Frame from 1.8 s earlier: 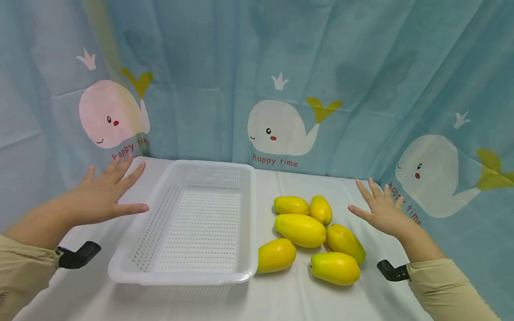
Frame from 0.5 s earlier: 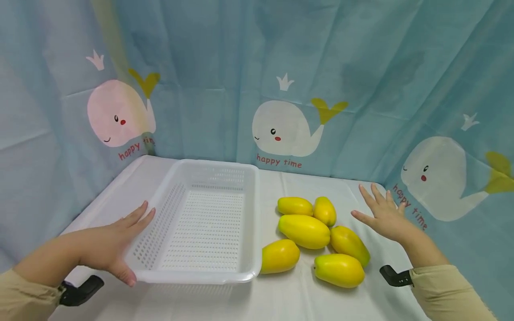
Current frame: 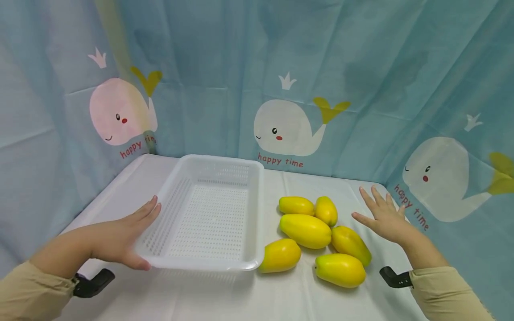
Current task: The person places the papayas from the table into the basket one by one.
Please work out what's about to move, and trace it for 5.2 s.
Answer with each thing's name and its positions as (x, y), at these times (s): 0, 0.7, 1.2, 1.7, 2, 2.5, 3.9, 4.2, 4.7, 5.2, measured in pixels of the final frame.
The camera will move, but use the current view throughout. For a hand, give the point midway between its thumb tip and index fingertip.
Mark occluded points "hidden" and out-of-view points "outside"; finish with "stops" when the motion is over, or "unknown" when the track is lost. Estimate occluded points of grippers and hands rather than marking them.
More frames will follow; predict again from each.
yellow papaya: (351, 244) (351, 244) (351, 244) (351, 244) (351, 243) (352, 238) (354, 201) (343, 184) (314, 172) (275, 168)
left hand: (149, 235) (159, 227) stops

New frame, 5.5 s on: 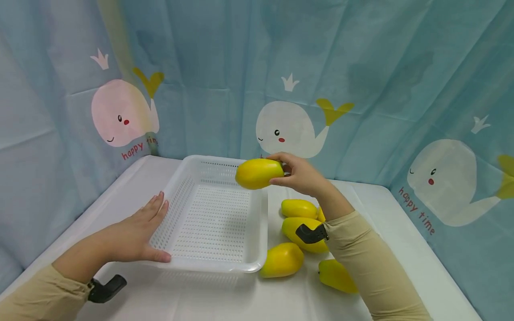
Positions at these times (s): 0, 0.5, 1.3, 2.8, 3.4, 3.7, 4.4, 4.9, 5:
yellow papaya: (259, 174) (238, 187) (232, 198) (232, 223) stops
right hand: (262, 171) (239, 183) (233, 192) (267, 185) (304, 189) (314, 196) (346, 212) (355, 228) (355, 234)

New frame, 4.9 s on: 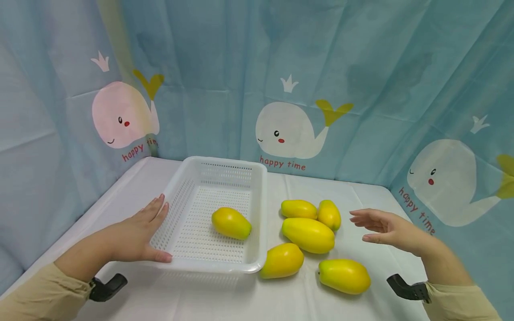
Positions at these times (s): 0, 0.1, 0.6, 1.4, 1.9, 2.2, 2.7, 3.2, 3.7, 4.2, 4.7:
yellow papaya: (345, 276) (345, 276) (345, 276) (344, 271) (342, 271) (341, 270) (344, 271) (356, 254) (353, 237) (348, 221) (326, 195)
right hand: (355, 228) (354, 234) (353, 257) (349, 265) (345, 265) (343, 266) (348, 267) (361, 251) (359, 235) (354, 221) (331, 195)

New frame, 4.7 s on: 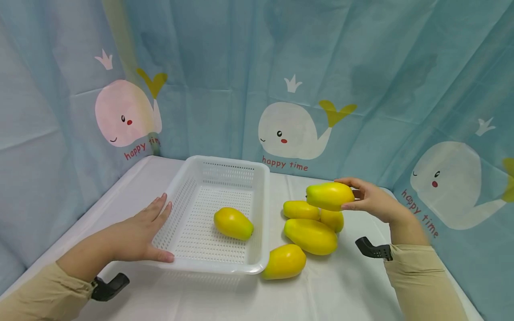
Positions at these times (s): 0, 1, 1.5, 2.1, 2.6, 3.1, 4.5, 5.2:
yellow papaya: (330, 196) (270, 171) (248, 173) (243, 173) (229, 199) stops
right hand: (334, 196) (271, 171) (248, 172) (242, 172) (243, 169) (244, 171) (260, 173) (280, 189)

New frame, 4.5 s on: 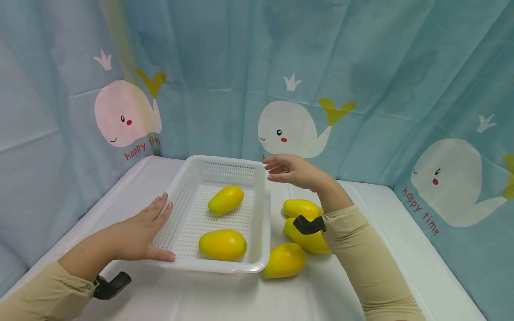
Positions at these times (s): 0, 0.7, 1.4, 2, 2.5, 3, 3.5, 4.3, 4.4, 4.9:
yellow papaya: (284, 260) (284, 260) (284, 260) (284, 260) (285, 263) (287, 268) (286, 267) (289, 269) (290, 269) (297, 260)
right hand: (260, 172) (280, 188) (290, 213) (288, 241) (285, 256) (287, 266) (286, 268) (290, 269) (292, 269) (300, 260)

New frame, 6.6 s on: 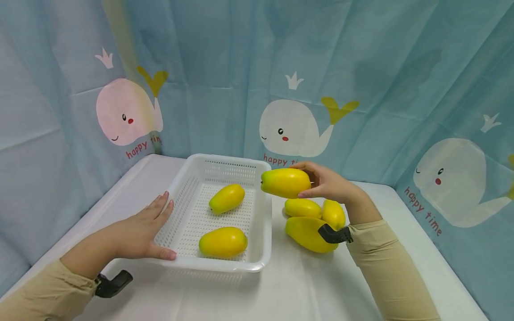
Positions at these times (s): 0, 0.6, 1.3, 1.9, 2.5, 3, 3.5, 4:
yellow papaya: (286, 183) (257, 175) (228, 181) (212, 215) stops
right hand: (288, 183) (258, 175) (230, 179) (230, 181) (232, 181) (244, 179) (269, 179) (287, 185)

